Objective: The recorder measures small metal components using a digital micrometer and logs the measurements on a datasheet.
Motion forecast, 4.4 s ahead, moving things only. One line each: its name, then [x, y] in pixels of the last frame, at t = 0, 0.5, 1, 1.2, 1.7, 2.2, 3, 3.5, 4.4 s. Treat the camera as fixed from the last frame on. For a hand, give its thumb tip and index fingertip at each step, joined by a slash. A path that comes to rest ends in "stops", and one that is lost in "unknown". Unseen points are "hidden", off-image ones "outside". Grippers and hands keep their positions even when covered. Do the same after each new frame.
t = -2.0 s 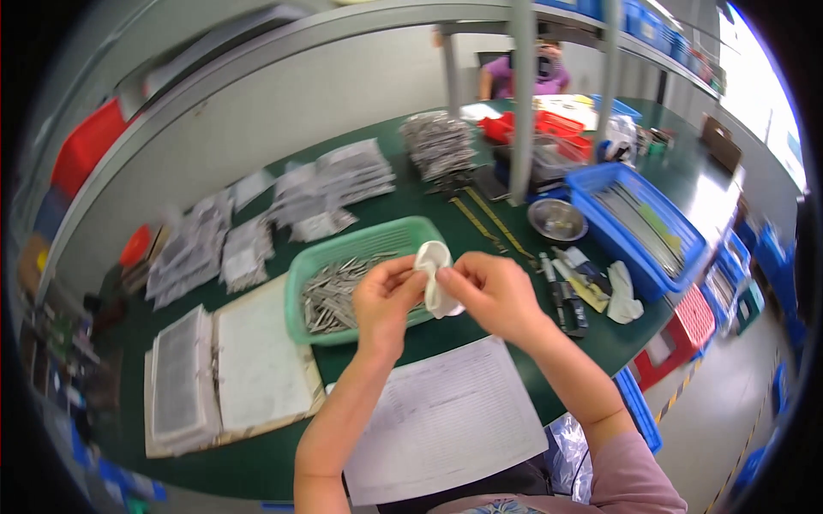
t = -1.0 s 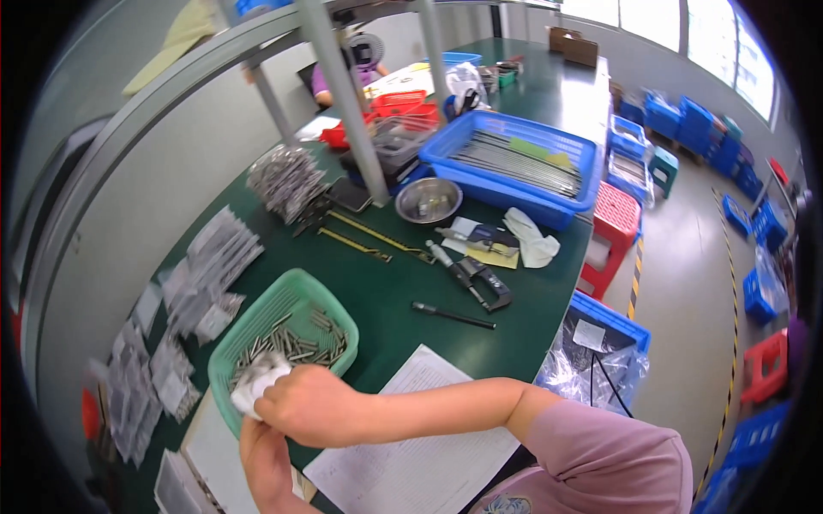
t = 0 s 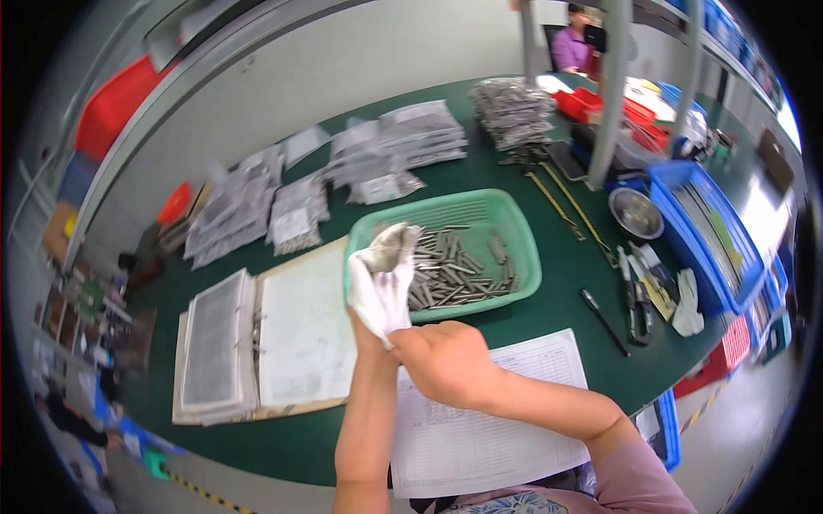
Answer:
digital micrometer: [635, 298] [635, 298] [635, 298] [635, 298] [629, 296] [647, 310] [647, 319] [637, 303] [642, 317]
small metal pin: hidden hidden hidden hidden hidden hidden [352, 244] [383, 267] [324, 276]
left hand: [365, 249]/[381, 234] [352, 238]/[403, 219] [321, 257]/[363, 224] [342, 248]/[360, 230] [402, 277]/[408, 259] [414, 297]/[424, 290] [354, 254]/[363, 252] [368, 263]/[384, 262] [304, 275]/[319, 267]
right hand: [401, 356]/[399, 345] [406, 351]/[404, 337] [367, 422]/[370, 404] [402, 383]/[403, 365] [635, 311]/[645, 294] [656, 320]/[661, 301] [630, 288]/[640, 307] [621, 300]/[636, 299] [662, 284]/[664, 266]

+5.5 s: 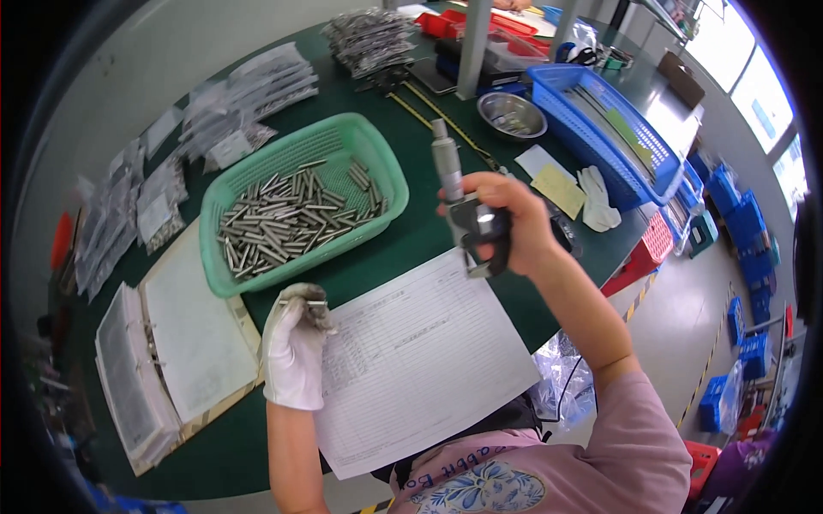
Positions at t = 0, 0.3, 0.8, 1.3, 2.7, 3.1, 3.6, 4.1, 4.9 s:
digital micrometer: [473, 224] [412, 268] [418, 280] [414, 288] [414, 286] [410, 291] stops
small metal pin: [305, 303] [332, 309] [356, 330] [359, 340] [359, 342] [347, 338] [357, 344] stops
left hand: [295, 302]/[312, 292] [321, 308]/[335, 298] [350, 331]/[366, 321] [356, 339]/[367, 331] [356, 344]/[366, 334] [345, 335]/[348, 326] [360, 342]/[364, 336] [359, 348]/[368, 340] [361, 344]/[357, 335]
right hand: [486, 190]/[448, 191] [435, 231]/[378, 236] [428, 224]/[387, 265] [423, 232]/[384, 274] [422, 227]/[378, 282] [410, 262]/[367, 278] [417, 240]/[380, 291] [417, 240]/[382, 290] [415, 235]/[376, 294]

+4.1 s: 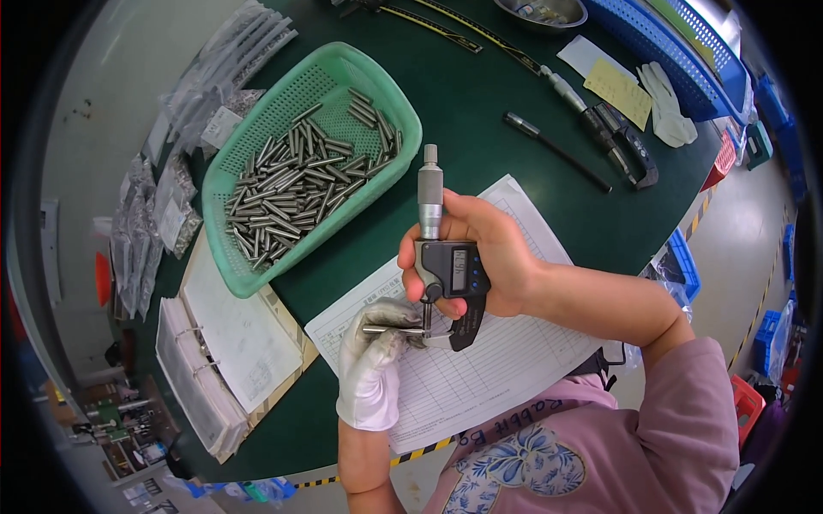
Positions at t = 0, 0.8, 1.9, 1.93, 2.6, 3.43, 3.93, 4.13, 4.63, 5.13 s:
digital micrometer: [447, 267] [447, 269] [447, 268] [447, 269] [448, 266] [452, 266] [492, 171] [490, 151] [454, 127] [451, 129]
small metal pin: [393, 330] [392, 327] [392, 325] [391, 324] [394, 325] [395, 325] [321, 317] [267, 276] hidden hidden
left hand: [392, 333]/[405, 316] [396, 324]/[393, 310] [395, 321]/[394, 307] [395, 322]/[393, 308] [400, 323]/[397, 302] [388, 325]/[396, 308] [316, 314]/[326, 305] [284, 268]/[282, 263] [247, 238]/[240, 241] [285, 307]/[277, 331]
right hand: [445, 185]/[409, 259] [438, 183]/[402, 266] [440, 180]/[401, 264] [440, 181]/[401, 264] [447, 180]/[400, 259] [442, 182]/[404, 263] [525, 77]/[462, 112] [488, 87]/[476, 101] [441, 120]/[448, 94] [436, 126]/[438, 94]

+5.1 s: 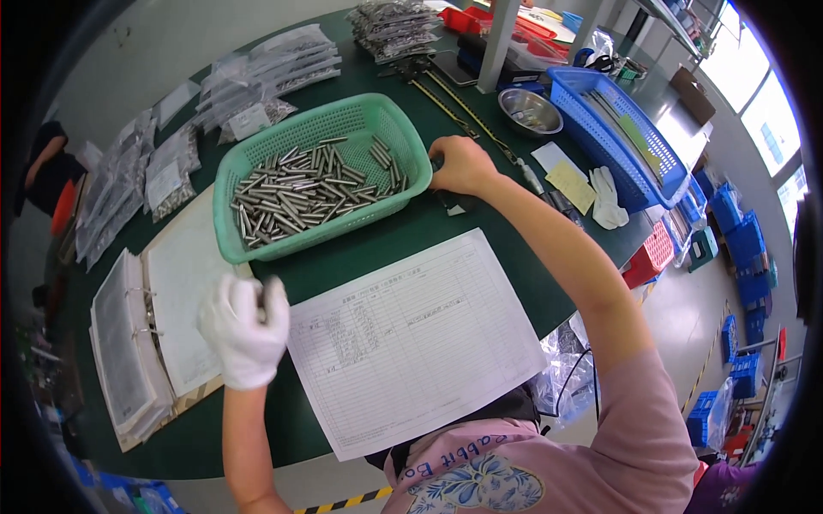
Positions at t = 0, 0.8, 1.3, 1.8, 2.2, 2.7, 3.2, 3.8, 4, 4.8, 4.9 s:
black pen: hidden [505, 195] [521, 199] [567, 240] [568, 268] [535, 347] [544, 322] [499, 293] [531, 300] [517, 322] [517, 320]
pen cap: hidden [495, 190] [509, 194] [557, 233] [537, 227] stops
left hand: [272, 282]/[257, 302] [269, 312]/[268, 341] [362, 351]/[333, 372] [459, 428]/[424, 429] [436, 408]/[394, 416] [365, 361]/[329, 382] [508, 386]/[479, 415] [485, 377]/[452, 408] [292, 247]/[303, 300] [307, 247]/[329, 241] [307, 247]/[329, 241]
right hand: [427, 185]/[433, 161] [510, 205]/[518, 198] [521, 206]/[524, 193] [582, 250]/[573, 239] [587, 280]/[576, 278] [534, 376]/[523, 354] [544, 354]/[529, 335] [474, 279]/[459, 289] [464, 296]/[455, 304] [446, 328]/[439, 327] [448, 325]/[441, 324]

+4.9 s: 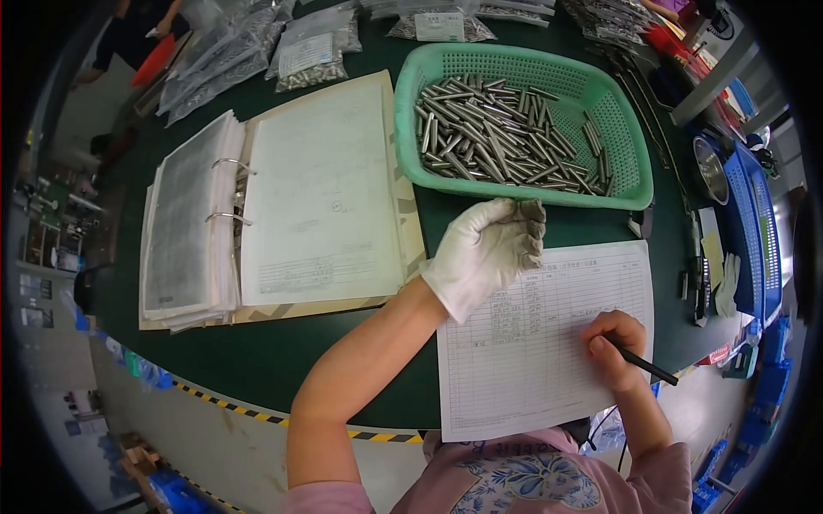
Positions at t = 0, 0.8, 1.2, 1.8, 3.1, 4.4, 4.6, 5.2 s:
black pen: [638, 361] [614, 389] [598, 394] [587, 397] [598, 395] [591, 387] stops
right hand: [593, 341]/[587, 337] [598, 359]/[598, 344] [585, 374]/[584, 349] [578, 379]/[571, 358] [582, 377]/[585, 359] [576, 369]/[578, 351] [575, 365]/[578, 347] [581, 362]/[582, 347]

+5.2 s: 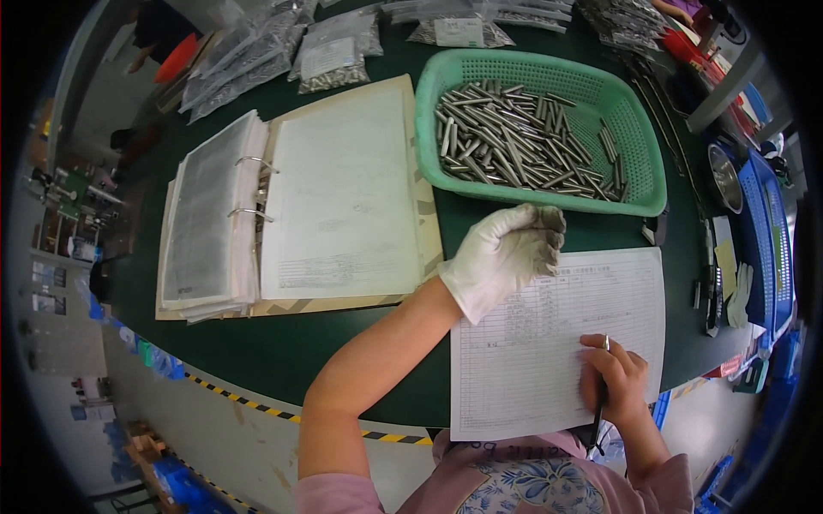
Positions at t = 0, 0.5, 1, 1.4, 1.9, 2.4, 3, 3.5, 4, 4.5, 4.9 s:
black pen: [601, 392] [644, 356] [640, 367] [639, 367] [636, 371] [635, 373] [653, 362] [649, 360] [652, 352] [643, 363] [641, 359]
left hand: [527, 206]/[554, 218] [512, 203]/[540, 212] [511, 201]/[543, 212] [513, 204]/[547, 216] [510, 201]/[546, 213] [512, 202]/[546, 214] [531, 205]/[560, 219] [533, 204]/[560, 217] [534, 209]/[561, 221] [518, 204]/[550, 219] [514, 203]/[543, 208]
right hand: [589, 367]/[591, 351] [591, 344]/[588, 341] [589, 345]/[612, 349] [587, 345]/[612, 353] [586, 346]/[610, 353] [588, 347]/[612, 354] [606, 341]/[626, 347] [606, 334]/[623, 334] [602, 336]/[624, 340] [595, 342]/[619, 350] [592, 338]/[615, 349]

